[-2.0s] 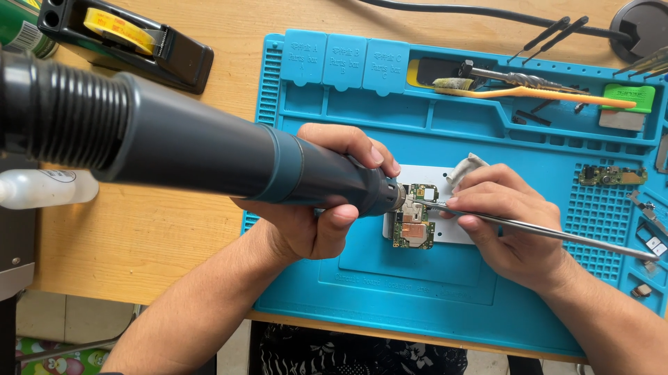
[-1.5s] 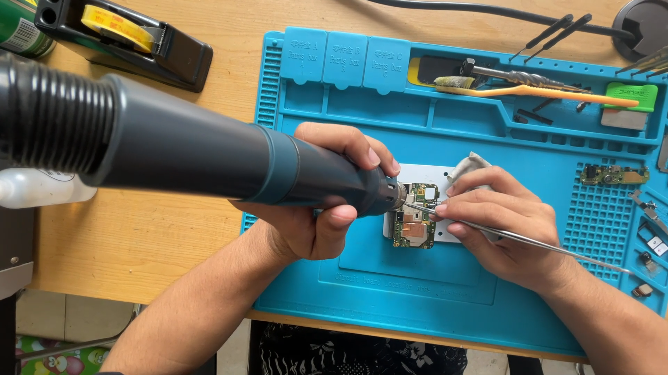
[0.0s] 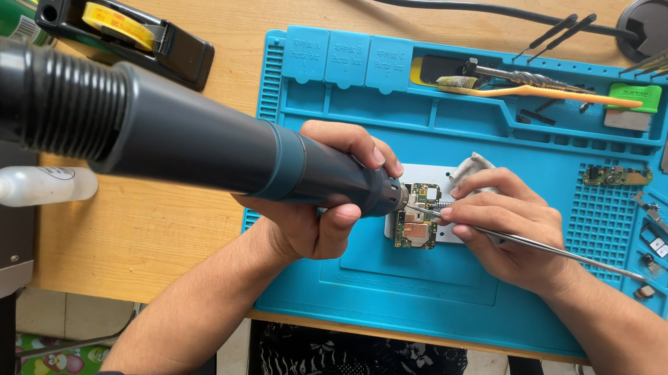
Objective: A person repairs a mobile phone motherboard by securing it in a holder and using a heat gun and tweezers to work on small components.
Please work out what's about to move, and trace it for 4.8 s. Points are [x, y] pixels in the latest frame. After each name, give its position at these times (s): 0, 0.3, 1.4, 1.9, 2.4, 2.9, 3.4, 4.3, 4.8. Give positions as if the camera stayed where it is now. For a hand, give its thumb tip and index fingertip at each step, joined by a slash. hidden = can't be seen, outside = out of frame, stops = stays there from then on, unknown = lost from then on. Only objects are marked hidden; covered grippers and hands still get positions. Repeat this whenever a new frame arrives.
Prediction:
dark blue heat gun: [266, 161] [265, 161] [261, 163] [253, 176] [276, 184] [306, 233] [315, 219] [361, 212] [370, 214]
metal tweezers: [522, 242] [509, 255] [443, 302] [544, 248] [489, 229] [572, 329] [498, 344] [519, 341] [494, 334]
silver circuit board holder: [445, 195] [445, 195] [445, 195] [445, 195] [440, 213] [461, 228] stops
phone motherboard with copper shield: [417, 217] [417, 217] [417, 217] [417, 217] [417, 216] [425, 254] stops
stained white cloth: [472, 169] [472, 169] [472, 169] [472, 169] [457, 188] [474, 191] stops
left hand: [351, 210]/[284, 157] [351, 210]/[307, 148] [352, 209]/[360, 154] [352, 217]/[366, 163] [353, 243]/[373, 185] [371, 283]/[398, 227] [374, 278]/[404, 227] [390, 277]/[399, 240] [390, 276]/[405, 242]
right hand: [455, 227]/[447, 216] [448, 236]/[441, 224] [424, 255]/[414, 249] [503, 210]/[487, 202] [462, 211]/[451, 197] [563, 335]/[539, 262] [475, 317]/[475, 291] [473, 299]/[482, 279] [447, 269]/[439, 264]

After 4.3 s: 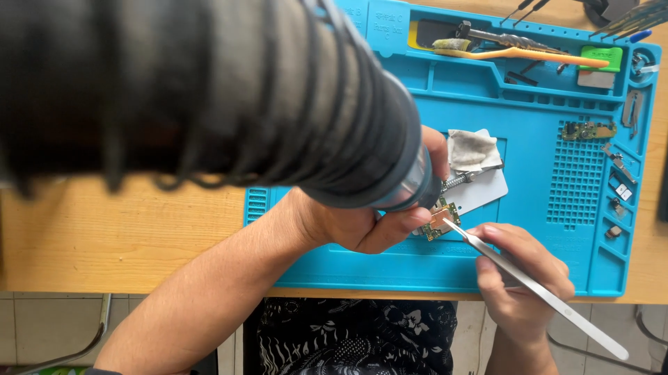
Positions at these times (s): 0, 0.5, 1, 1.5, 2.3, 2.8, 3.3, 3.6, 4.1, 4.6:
dark blue heat gun: [391, 161] [402, 162] [343, 146] [346, 148] [349, 142] [347, 138] [355, 140] [343, 133] [349, 141] [360, 139]
metal tweezers: [527, 281] [510, 274] [503, 279] [504, 276] [498, 274] [501, 274] [492, 285] [508, 255] [492, 282] [485, 285]
left hand: [429, 219]/[429, 187] [429, 218]/[437, 187] [423, 214]/[425, 154] [423, 214]/[429, 156] [419, 207]/[409, 128] [412, 201]/[341, 139] [424, 202]/[409, 126] [423, 200]/[420, 127] [427, 206]/[430, 147] [434, 206]/[432, 147]
right hand: [481, 252]/[489, 231] [458, 224]/[453, 218] [456, 230]/[448, 227] [457, 228]/[445, 224] [452, 228]/[442, 222] [458, 225]/[444, 224] [453, 228]/[441, 226] [456, 225]/[443, 217] [454, 229]/[439, 227] [454, 234]/[437, 228]

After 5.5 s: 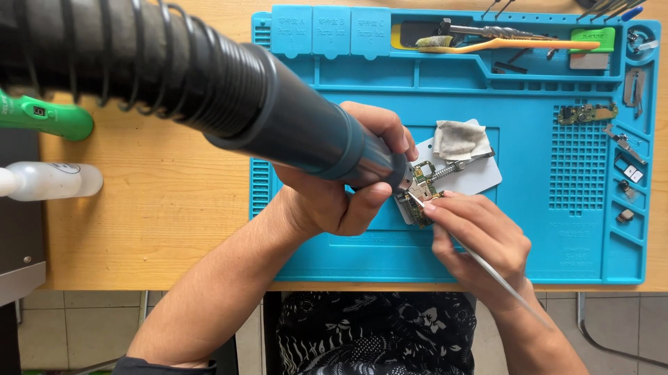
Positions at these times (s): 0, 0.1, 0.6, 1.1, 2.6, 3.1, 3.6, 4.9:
dark blue heat gun: [322, 134] [323, 137] [319, 143] [264, 134] [262, 145] [279, 152] [274, 161] [298, 167]
metal tweezers: [478, 258] [464, 269] [563, 199] [499, 188] [522, 108] [524, 109] [505, 146] [483, 125]
silver circuit board holder: [454, 174] [454, 174] [454, 174] [447, 179] [427, 186] stops
phone motherboard with copper shield: [423, 192] [423, 192] [423, 192] [424, 196] [404, 198] stops
stained white cloth: [461, 140] [461, 140] [461, 140] [464, 147] [444, 141] stops
left hand: [390, 190]/[396, 139] [390, 191]/[398, 141] [385, 188]/[390, 152] [362, 175]/[365, 130] [357, 159]/[365, 126] [361, 169]/[370, 131] [357, 178]/[367, 136] [368, 179]/[383, 136]
right hand: [436, 215]/[426, 210] [432, 218]/[422, 213] [539, 183]/[518, 161] [477, 176]/[477, 167] [490, 125]/[495, 110] [482, 137]/[510, 113] [460, 173]/[477, 155] [443, 160]/[455, 143]

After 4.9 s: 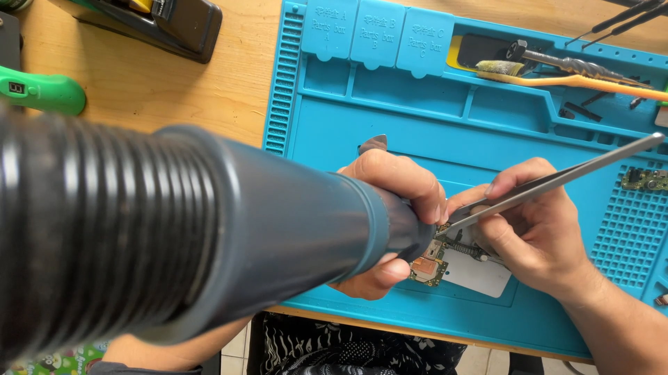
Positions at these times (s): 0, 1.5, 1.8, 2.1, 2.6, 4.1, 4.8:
dark blue heat gun: [318, 229] [316, 222] [316, 224] [321, 223] [331, 214] [324, 223] [302, 179]
metal tweezers: [543, 186] [547, 266] [540, 287] [539, 303] [550, 249] [559, 201] [570, 227]
right hand: [482, 213]/[503, 199] [479, 250]/[492, 251] [477, 260]/[492, 262] [473, 274]/[489, 269] [477, 245]/[498, 236] [523, 209]/[538, 196] [537, 216]/[569, 216]

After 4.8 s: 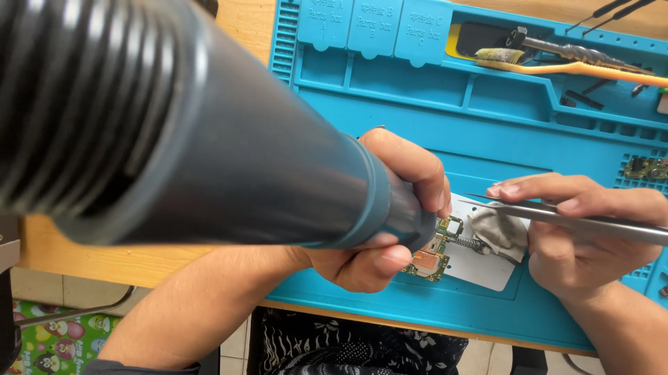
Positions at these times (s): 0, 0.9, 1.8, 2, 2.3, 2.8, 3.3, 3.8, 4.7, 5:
dark blue heat gun: [297, 172] [348, 191] [353, 223] [348, 221] [355, 220] [350, 215] [286, 205] [295, 227] [297, 209] [297, 208]
metal tweezers: [574, 220] [607, 298] [545, 233] [571, 237] [661, 290] [547, 347] [517, 327] [503, 319] stops
silver circuit board holder: [469, 247] [469, 247] [467, 248] [480, 236] stops
phone motherboard with copper shield: [434, 250] [434, 250] [430, 245] [447, 245] stops
stained white cloth: [499, 231] [499, 231] [499, 214] [510, 199] stops
left hand: [406, 255]/[434, 197] [408, 281]/[303, 156] [408, 299]/[335, 210] [403, 296]/[329, 205] [404, 294]/[340, 199] [412, 312]/[396, 266] [404, 277]/[426, 210] [417, 269]/[434, 208] [420, 267]/[436, 202] [419, 266]/[435, 201]
right hand: [540, 210]/[573, 209] [553, 267]/[585, 259] [504, 270]/[511, 263] [552, 257]/[544, 248] [636, 276]/[607, 245] [537, 337]/[524, 287] [490, 300]/[489, 285] [477, 285]/[472, 280] [472, 286]/[466, 279] [472, 287]/[464, 277]

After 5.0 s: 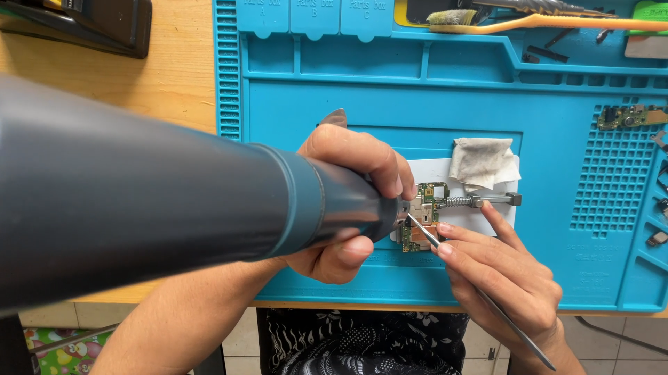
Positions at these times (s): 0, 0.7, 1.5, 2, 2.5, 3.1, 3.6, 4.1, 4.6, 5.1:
dark blue heat gun: [232, 201] [229, 197] [224, 185] [213, 169] [223, 171] [206, 182] [216, 158] [214, 163] [199, 152] [225, 146]
metal tweezers: [480, 291] [478, 289] [471, 284] [472, 288] [468, 289] [464, 286] [464, 289] [461, 289] [467, 290] [457, 288]
left hand: [366, 245]/[380, 176] [364, 243]/[381, 174] [356, 235]/[367, 163] [349, 227]/[368, 163] [353, 232]/[375, 165] [346, 238]/[367, 171] [343, 234]/[370, 166] [351, 236]/[377, 170] [337, 232]/[359, 159] [346, 232]/[374, 169]
right hand: [449, 259]/[439, 250] [447, 259]/[437, 249] [445, 253]/[431, 243] [445, 258]/[431, 248] [442, 253]/[426, 246] [439, 253]/[424, 241] [439, 254]/[424, 247] [436, 251]/[418, 241] [442, 264]/[437, 247] [434, 255]/[425, 247]

